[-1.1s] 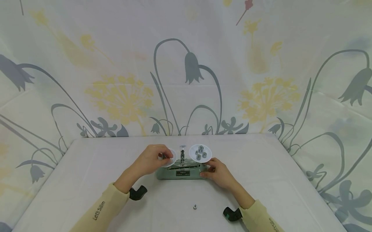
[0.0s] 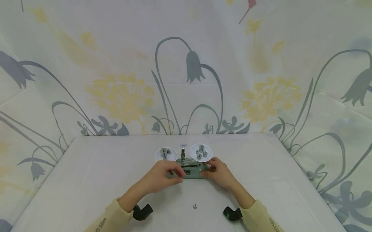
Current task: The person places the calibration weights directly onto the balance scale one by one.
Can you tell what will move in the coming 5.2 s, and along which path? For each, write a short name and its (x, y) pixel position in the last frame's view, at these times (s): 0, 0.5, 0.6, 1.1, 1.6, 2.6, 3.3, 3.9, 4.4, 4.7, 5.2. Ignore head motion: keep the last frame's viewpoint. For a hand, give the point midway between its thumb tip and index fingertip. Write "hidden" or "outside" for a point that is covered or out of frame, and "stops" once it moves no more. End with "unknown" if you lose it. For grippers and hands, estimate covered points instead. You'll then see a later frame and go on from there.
small silver calibration weight: (195, 206) (195, 206) (195, 206) (195, 206) (194, 206) (195, 203) (190, 194) (182, 183) (175, 174) (169, 169) (165, 162)
left hand: (185, 178) (194, 194) (195, 197) (200, 205) (198, 207) (197, 203) (193, 195) (186, 185) (178, 175) (173, 169) (167, 162)

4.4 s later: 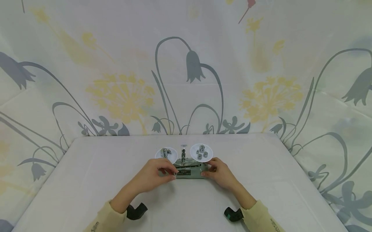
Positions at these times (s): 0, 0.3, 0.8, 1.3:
small silver calibration weight: (175, 174) (170, 169) (165, 162) (163, 160)
left hand: (178, 175) (173, 169) (168, 163) (166, 161)

